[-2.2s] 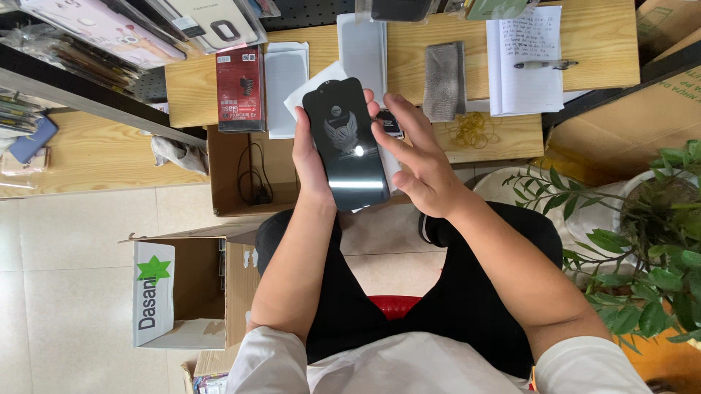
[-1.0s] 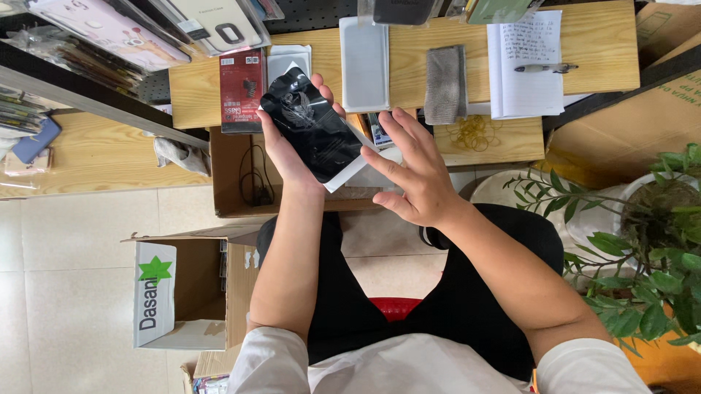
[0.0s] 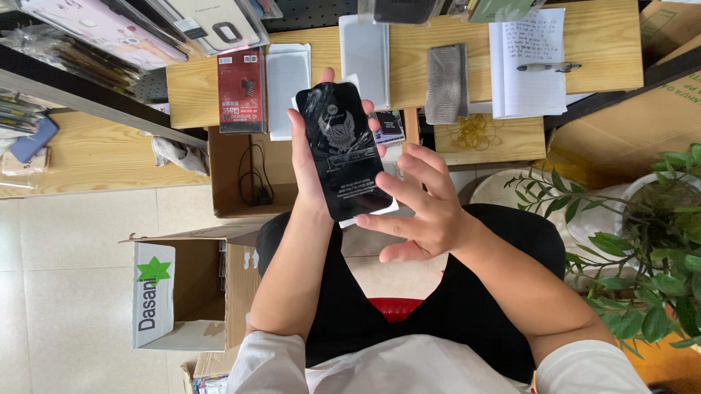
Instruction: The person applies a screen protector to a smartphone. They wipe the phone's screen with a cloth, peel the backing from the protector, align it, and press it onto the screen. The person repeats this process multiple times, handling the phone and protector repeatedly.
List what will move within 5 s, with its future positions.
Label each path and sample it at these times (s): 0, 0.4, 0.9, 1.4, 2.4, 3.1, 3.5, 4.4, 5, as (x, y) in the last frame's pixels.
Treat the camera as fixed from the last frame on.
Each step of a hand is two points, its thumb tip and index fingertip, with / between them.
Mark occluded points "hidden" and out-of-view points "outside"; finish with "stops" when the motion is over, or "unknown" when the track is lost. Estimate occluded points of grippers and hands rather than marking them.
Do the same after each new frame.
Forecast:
black glass screen protector with eagle print: (344, 151) (363, 165) (374, 163) (366, 157) (352, 148) (345, 151) (336, 145) (327, 144) (364, 158)
white paper sleeve: (369, 214) (317, 112) (355, 208) (390, 186) (362, 222) (363, 218) (287, 109) (351, 207) (363, 230)
left hand: (278, 100)/(352, 79) (311, 113)/(373, 93) (339, 131)/(375, 94) (391, 152)/(410, 107) (312, 111)/(363, 86) (306, 114)/(341, 81) (294, 115)/(321, 79) (284, 111)/(315, 75) (327, 107)/(383, 91)
right hand: (384, 265)/(357, 226) (390, 283)/(364, 246) (391, 287)/(358, 247) (436, 203)/(399, 157) (352, 252)/(330, 204) (365, 234)/(340, 181) (352, 261)/(327, 218) (388, 237)/(364, 193) (376, 223)/(345, 178)

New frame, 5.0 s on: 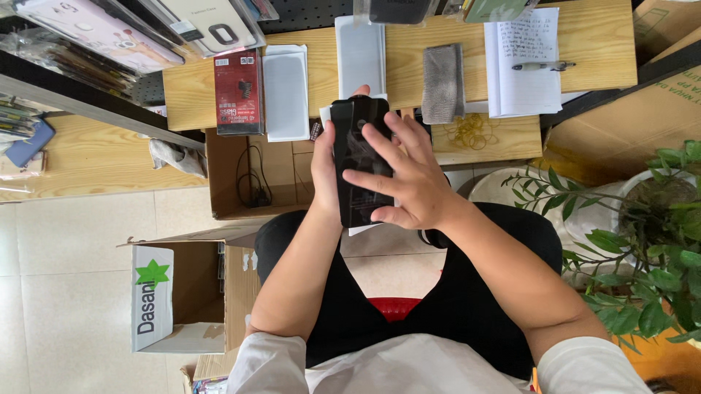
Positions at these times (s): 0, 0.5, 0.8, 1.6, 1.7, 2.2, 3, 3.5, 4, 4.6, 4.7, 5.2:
black glass screen protector with eagle print: (360, 159) (383, 174) (373, 156) (384, 176) (380, 173) (397, 140) (441, 162) (448, 158) (448, 159) (448, 160) (448, 160) (438, 157)
white paper sleeve: (360, 230) (356, 125) (356, 232) (363, 129) (354, 127) (382, 146) (376, 134) (379, 137) stops
left hand: (323, 108)/(378, 92) (359, 134)/(404, 109) (345, 104)/(396, 99) (365, 139)/(399, 124) (352, 138)/(398, 105) (411, 151)/(387, 101) (401, 141)/(389, 105) (414, 145)/(396, 110) (412, 146)/(395, 115) (408, 145)/(393, 115) (410, 145)/(396, 115) (402, 140)/(391, 115)
right hand: (373, 223)/(341, 178) (415, 157)/(411, 99) (374, 212)/(351, 163) (412, 163)/(399, 106) (421, 156)/(409, 103) (412, 149)/(411, 94) (484, 105)/(431, 76) (494, 108)/(435, 84) (492, 106)/(432, 86) (491, 108)/(432, 89) (490, 107)/(432, 89) (473, 108)/(427, 84)

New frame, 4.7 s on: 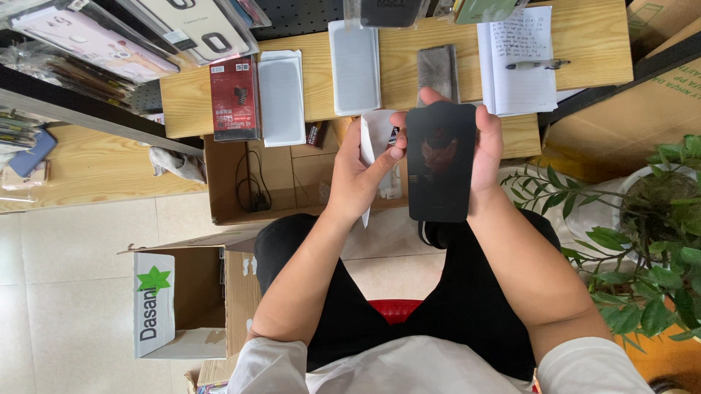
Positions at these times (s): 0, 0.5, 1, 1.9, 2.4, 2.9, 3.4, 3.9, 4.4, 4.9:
black glass screen protector with eagle print: (440, 162) (431, 159) (408, 153) (361, 140) (364, 154) (368, 156) (391, 174) (359, 119) (317, 132) (389, 160)
white paper sleeve: (375, 140) (375, 140) (375, 140) (379, 203) (379, 218) (375, 216) (388, 220) (325, 122) (350, 194) (359, 167)
folded gray cleaning cloth: (437, 71) (437, 71) (437, 71) (437, 71) (435, 89) (414, 107) (407, 123) (374, 157) (337, 229) (437, 107)
left hand: (403, 148)/(389, 118) (394, 143)/(384, 119) (396, 140)/(386, 113) (337, 128)/(373, 110) (328, 139)/(380, 114) (333, 130)/(393, 120) (380, 137)/(406, 124) (331, 134)/(369, 125) (280, 113)/(329, 87) (366, 132)/(395, 105)
right hand: (480, 108)/(423, 92) (463, 110)/(418, 86) (429, 120)/(419, 87) (460, 81)/(465, 64) (440, 96)/(455, 69) (438, 84)/(437, 70) (412, 119)/(416, 115) (356, 185)/(339, 179) (353, 221)/(341, 214) (441, 108)/(444, 101)

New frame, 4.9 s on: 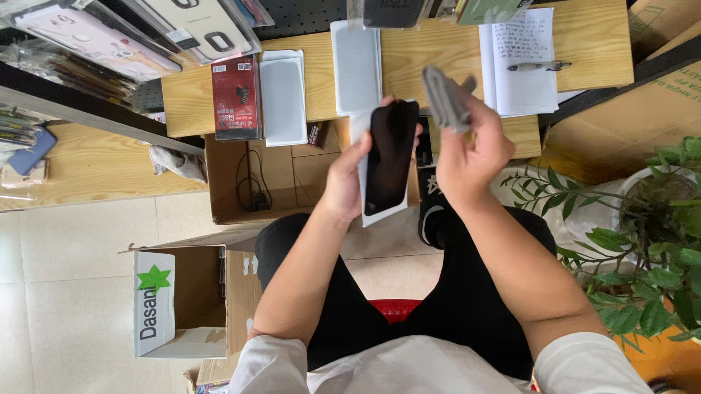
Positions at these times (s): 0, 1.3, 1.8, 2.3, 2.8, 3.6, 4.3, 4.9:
black glass screen protector with eagle print: (391, 158) (322, 128) (313, 132) (349, 153) (352, 150) (394, 170) (414, 196) (491, 119)
white paper sleeve: (361, 164) (276, 107) (339, 200) (374, 211) (373, 211) (360, 171) (398, 251) (389, 173)
folded gray cleaning cloth: (445, 101) (351, 184) (384, 195) (459, 86) (437, 71) stops
left hand: (368, 129)/(397, 103) (278, 109)/(331, 82) (263, 112)/(311, 78) (310, 131)/(341, 96) (315, 125)/(349, 92) (363, 133)/(412, 132) (397, 158)/(412, 159) (396, 144)/(370, 167)
right hand: (444, 105)/(447, 98) (339, 223)/(317, 203) (400, 174)/(389, 164) (456, 81)/(466, 68) (449, 79)/(473, 45) (438, 135)/(410, 103) (459, 171)/(394, 127) (568, 80)/(475, 46)

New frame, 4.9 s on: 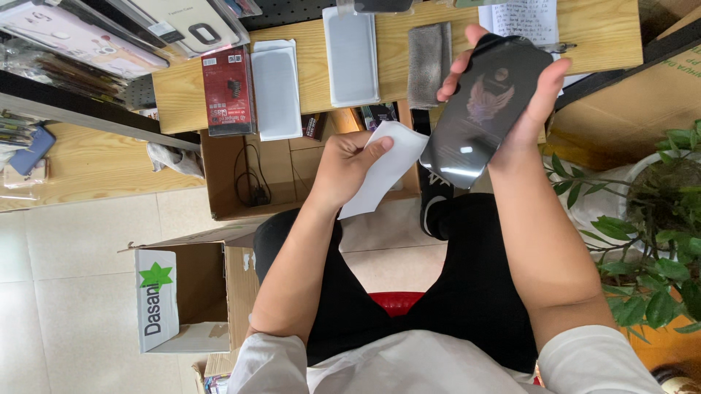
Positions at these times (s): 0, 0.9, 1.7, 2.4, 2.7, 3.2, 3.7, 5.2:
black glass screen protector with eagle print: (486, 112) (477, 111) (468, 109) (426, 119) (417, 124) (402, 122) hidden hidden
white paper sleeve: (382, 170) (410, 206) (421, 211) (411, 187) (406, 185) (400, 178) (398, 177) (383, 106)
left hand: (389, 139)/(363, 164) (425, 181)/(428, 181) (430, 183)/(434, 182) (415, 153)/(415, 150) (410, 147)/(409, 149) (403, 138)/(399, 146) (400, 134)/(395, 144) (359, 116)/(350, 103)
right hand: (567, 69)/(470, 34) (559, 56)/(466, 31) (547, 53)/(459, 34) (463, 78)/(405, 95) (427, 96)/(390, 110) (414, 104)/(393, 112) (407, 113)/(396, 128) (414, 90)/(431, 75)

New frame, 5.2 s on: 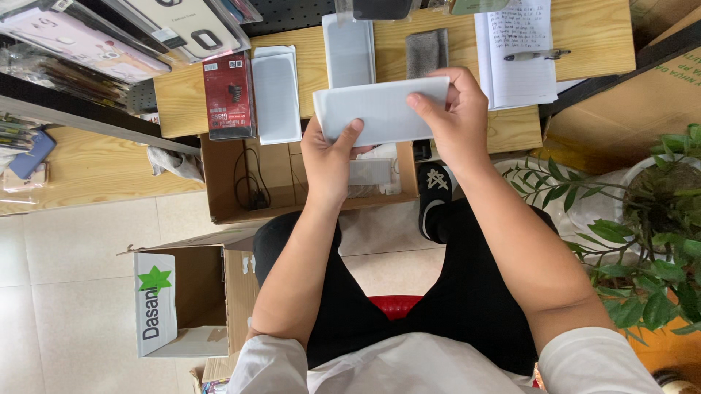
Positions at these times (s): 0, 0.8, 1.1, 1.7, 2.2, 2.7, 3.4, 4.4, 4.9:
left hand: (358, 121)/(348, 109) (365, 125)/(339, 125) (365, 122)/(338, 121) (340, 119)/(339, 113) (358, 121)/(339, 115) (371, 126)/(341, 127) (375, 127)/(339, 132) stops
right hand: (411, 96)/(428, 81) (386, 118)/(425, 91) (390, 118)/(420, 91) (404, 106)/(419, 93) (397, 110)/(412, 86) (386, 119)/(417, 87) (384, 122)/(420, 83) (382, 124)/(424, 68) (382, 125)/(423, 68)

